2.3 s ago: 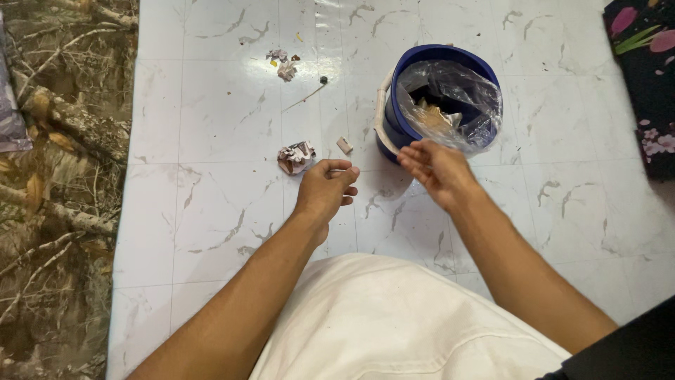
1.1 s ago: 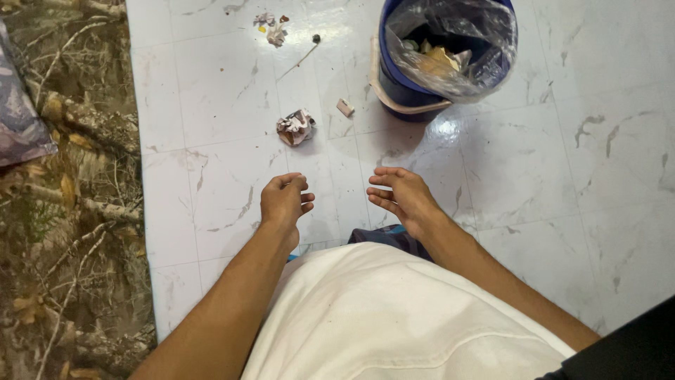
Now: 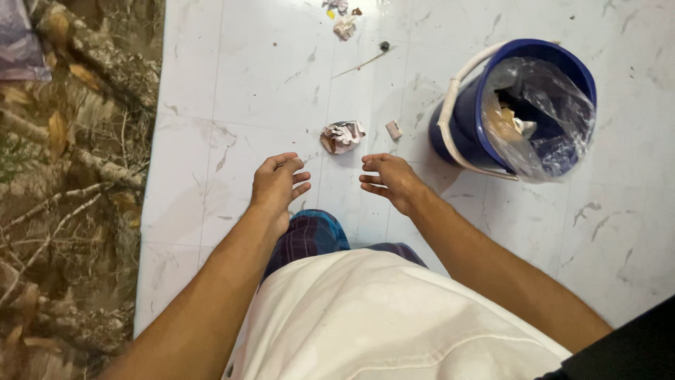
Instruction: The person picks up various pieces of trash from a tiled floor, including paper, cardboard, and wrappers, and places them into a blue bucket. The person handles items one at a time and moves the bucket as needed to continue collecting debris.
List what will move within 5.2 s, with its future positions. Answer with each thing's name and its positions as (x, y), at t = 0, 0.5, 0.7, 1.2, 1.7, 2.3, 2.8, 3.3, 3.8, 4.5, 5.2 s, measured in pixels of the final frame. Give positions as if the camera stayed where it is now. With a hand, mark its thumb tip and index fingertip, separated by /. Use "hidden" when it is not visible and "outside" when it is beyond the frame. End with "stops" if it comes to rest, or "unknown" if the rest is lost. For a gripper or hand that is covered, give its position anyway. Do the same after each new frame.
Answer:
large crumpled printed paper: (342, 137) (342, 137) (342, 138) (362, 137) (399, 129) (413, 91) (461, 112) (453, 124) (474, 109) hidden hidden
left hand: (299, 163)/(298, 157) (307, 190)/(311, 182) (312, 204)/(318, 195) (327, 163)/(314, 159) (436, 81)/(405, 87) (441, 93)/(440, 75) (484, 115)/(524, 34) (500, 146)/(554, 16) (595, 90)/(553, 20) (571, 38)/(513, 93) (619, 34)/outside
right hand: (370, 165)/(364, 162) (355, 148)/(353, 137) (349, 146)/(349, 138) (388, 131)/(388, 133) (438, 104)/(431, 87) (500, 61)/(471, 57) (534, 49)/(452, 78) (487, 89)/(464, 80) (545, 49)/(488, 68) (602, 32)/(493, 53) (560, 29)/(498, 41)

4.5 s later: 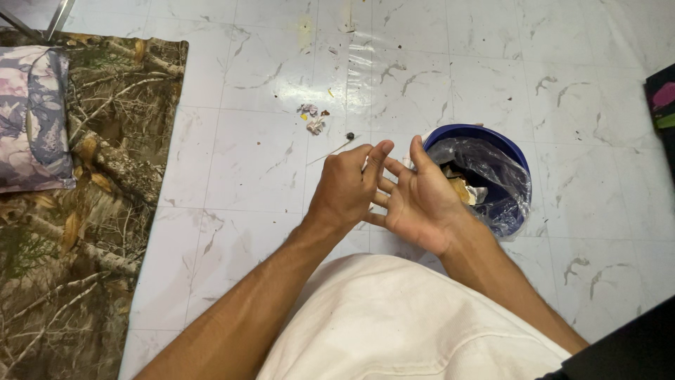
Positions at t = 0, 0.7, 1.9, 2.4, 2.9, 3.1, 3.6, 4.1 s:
large crumpled printed paper: hidden hidden (371, 174) (396, 182) (417, 188) (466, 170) (452, 172) (452, 172)
left hand: (391, 146)/(376, 180) (392, 148)/(372, 99) (393, 166)/(384, 167) (352, 131)/(354, 178) (425, 164)/(403, 133) (387, 151)/(371, 134) (297, 148)/(297, 152) (319, 159)/(327, 181)
right hand: (417, 139)/(365, 153) (389, 139)/(366, 145) (415, 143)/(354, 165) (411, 158)/(368, 178) (437, 160)/(400, 167) (503, 175)/(452, 173) (469, 196)/(447, 197) (416, 221)/(407, 222)

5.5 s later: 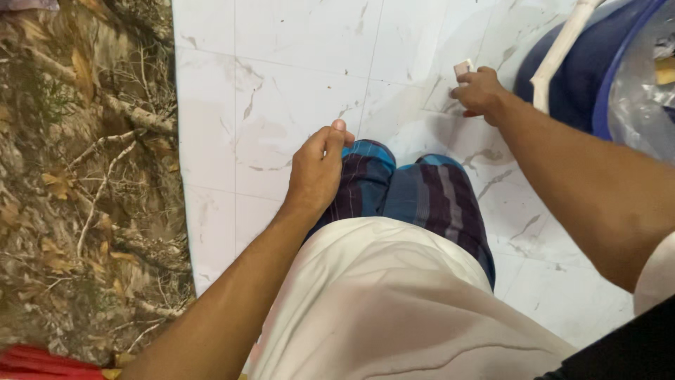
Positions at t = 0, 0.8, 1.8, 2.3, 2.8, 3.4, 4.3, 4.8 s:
small folded paper slip: (463, 71) (464, 100) outside outside outside outside outside outside
left hand: (338, 123)/(349, 142) (499, 108)/(464, 108) outside outside outside outside outside outside
right hand: (449, 94)/(455, 83) (474, 130)/(479, 115) outside outside outside outside outside unknown

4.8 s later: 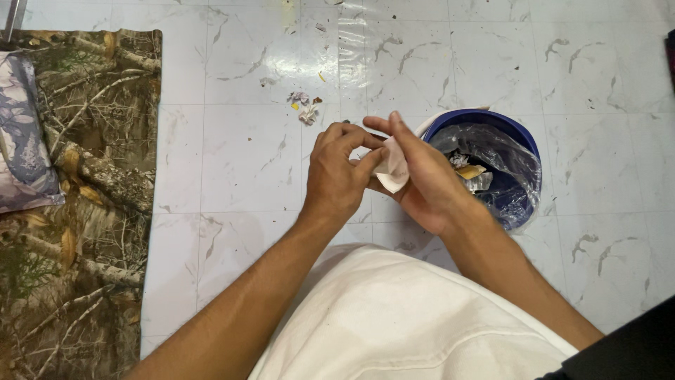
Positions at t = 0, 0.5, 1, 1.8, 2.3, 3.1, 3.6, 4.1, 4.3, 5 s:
small folded paper slip: (390, 166) (412, 160) (422, 164) (438, 172) (459, 153) (483, 178) hidden hidden hidden hidden
left hand: (382, 152)/(378, 145) (421, 179)/(406, 131) (371, 114)/(366, 131) (471, 196)/(451, 120) (457, 184)/(425, 108) (456, 151)/(424, 110) (260, 128)/(244, 109) (177, 150)/(169, 135) (217, 118)/(216, 110) (246, 55)/(252, 49)
right hand: (401, 122)/(368, 125) (418, 118)/(385, 130) (406, 133)/(352, 167) (452, 136)/(399, 134) (449, 144)/(433, 150) (540, 140)/(517, 147) (319, 137)/(322, 150) (296, 136)/(294, 135) (314, 131)/(311, 130) (341, 113)/(340, 110)

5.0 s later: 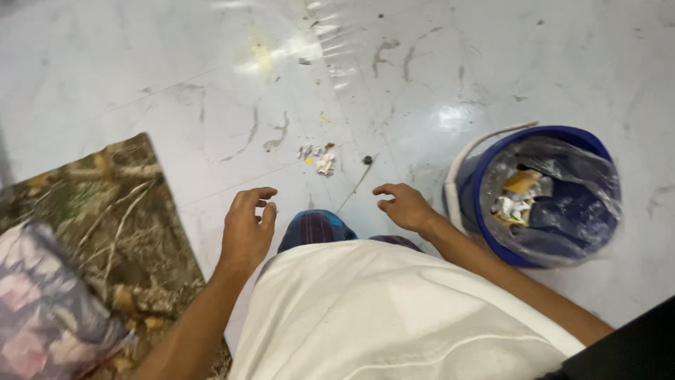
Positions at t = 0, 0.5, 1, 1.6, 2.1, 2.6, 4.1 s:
small crumpled white paper scrap: (326, 164) (326, 164) (326, 164) (333, 164) (315, 168) (322, 196) (435, 109)
left hand: (271, 206)/(273, 193) (307, 190)/(308, 172) (325, 182)/(326, 166) (339, 177)/(330, 172) (314, 174)/(305, 153) (314, 193)/(317, 182) (418, 93)/(421, 84)
right hand: (382, 204)/(376, 194) (359, 203)/(359, 193) (357, 199)/(354, 192) (365, 199)/(361, 195) (361, 193)/(358, 190) (355, 192)/(352, 189) (440, 106)/(432, 98)

